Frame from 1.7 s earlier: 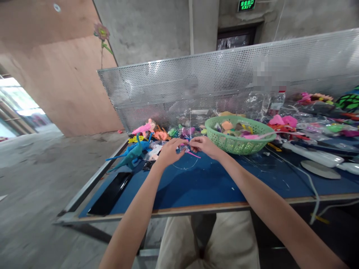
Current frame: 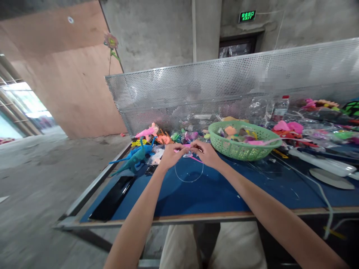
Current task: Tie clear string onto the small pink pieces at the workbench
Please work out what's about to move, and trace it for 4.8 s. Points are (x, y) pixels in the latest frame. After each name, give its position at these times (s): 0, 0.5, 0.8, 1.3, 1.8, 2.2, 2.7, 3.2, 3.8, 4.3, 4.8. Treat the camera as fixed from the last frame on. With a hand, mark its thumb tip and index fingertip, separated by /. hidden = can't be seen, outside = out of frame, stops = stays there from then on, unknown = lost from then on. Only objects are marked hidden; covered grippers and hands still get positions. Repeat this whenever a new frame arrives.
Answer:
left hand: (189, 148)/(188, 154) (187, 145)/(186, 142) (185, 149)/(191, 146) (188, 148)/(191, 147) (191, 152)/(192, 146) (190, 147)/(190, 150) (189, 148)/(191, 142) (186, 147)/(190, 146) (190, 152)/(192, 146) (189, 145)/(191, 148) (188, 147)/(191, 143)
right hand: (191, 148)/(190, 150) (192, 146)/(193, 151) (191, 147)/(193, 151) (192, 148)/(192, 152) (192, 147)/(195, 151) (192, 150)/(193, 153) (193, 145)/(197, 150) (191, 148)/(193, 151) (193, 147)/(195, 151) (194, 147)/(194, 149) (195, 143)/(197, 148)

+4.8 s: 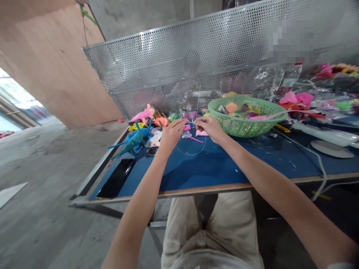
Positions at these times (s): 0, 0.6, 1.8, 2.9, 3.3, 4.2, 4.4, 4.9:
clear plastic string: (191, 155) (187, 155) (192, 155) (191, 146) (191, 150) (192, 153) (192, 155) (191, 151)

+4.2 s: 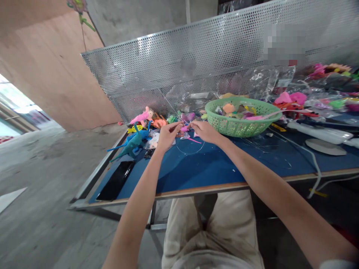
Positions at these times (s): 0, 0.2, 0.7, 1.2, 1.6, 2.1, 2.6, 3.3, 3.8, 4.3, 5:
clear plastic string: (190, 154) (190, 156) (189, 152) (189, 154) (190, 153) (186, 125) (182, 126) (176, 128) stops
left hand: (184, 125)/(185, 122) (185, 126)/(187, 124) (184, 125)/(188, 122) (181, 128)/(185, 128) (185, 126)/(187, 123) (177, 127)/(183, 122) (175, 122)/(177, 117) (167, 117)/(167, 113) (160, 115)/(163, 112) (159, 115)/(162, 111) (157, 114)/(161, 111)
right hand: (191, 125)/(187, 130) (190, 127)/(187, 131) (190, 127)/(188, 129) (193, 123)/(191, 128) (192, 125)/(188, 127) (192, 120)/(188, 131) (187, 137)/(187, 138) (185, 134)/(181, 135) (185, 134)/(184, 137) (187, 130)/(187, 123) (186, 130)/(186, 133)

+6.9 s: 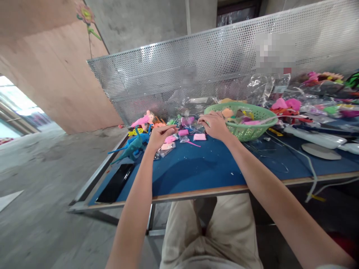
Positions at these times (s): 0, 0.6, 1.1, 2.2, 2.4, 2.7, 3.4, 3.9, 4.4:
clear plastic string: (187, 126) (186, 125) (184, 125) (182, 127) (184, 127) (183, 126) (182, 129) (182, 128) (183, 102)
left hand: (174, 130)/(176, 126) (172, 125)/(172, 125) (171, 125)/(172, 125) (169, 126)/(170, 126) (170, 126)/(171, 126) (170, 126)/(171, 124) (171, 126)/(172, 126) (169, 125)/(171, 126) (169, 122)/(170, 121)
right hand: (200, 122)/(198, 125) (198, 125)/(197, 127) (195, 126)/(194, 129) (196, 127)/(197, 132) (196, 127)/(197, 132) (197, 126)/(198, 131) (191, 131)/(192, 135) (192, 132)/(194, 136) (191, 125)/(193, 131)

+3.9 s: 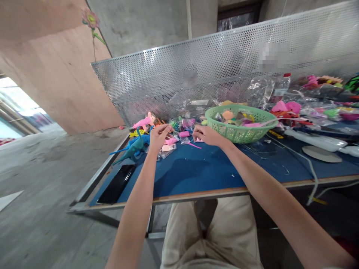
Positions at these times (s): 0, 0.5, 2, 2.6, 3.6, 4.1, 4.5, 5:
clear plastic string: (183, 130) (184, 104) (185, 135) (184, 137) (180, 134) (180, 133) (178, 132) (187, 132)
left hand: (171, 126)/(172, 128) (170, 124)/(171, 122) (180, 140)/(181, 140) (176, 143)/(176, 142) (168, 130)/(169, 126) (168, 130)/(170, 130) (165, 129)/(167, 133) (175, 136)/(176, 137)
right hand: (193, 134)/(195, 138) (192, 127)/(194, 132) (189, 131)/(189, 128) (193, 132)/(192, 134) (189, 132)/(193, 135) (189, 135)/(191, 137) (190, 132)/(190, 133) (196, 123)/(194, 125)

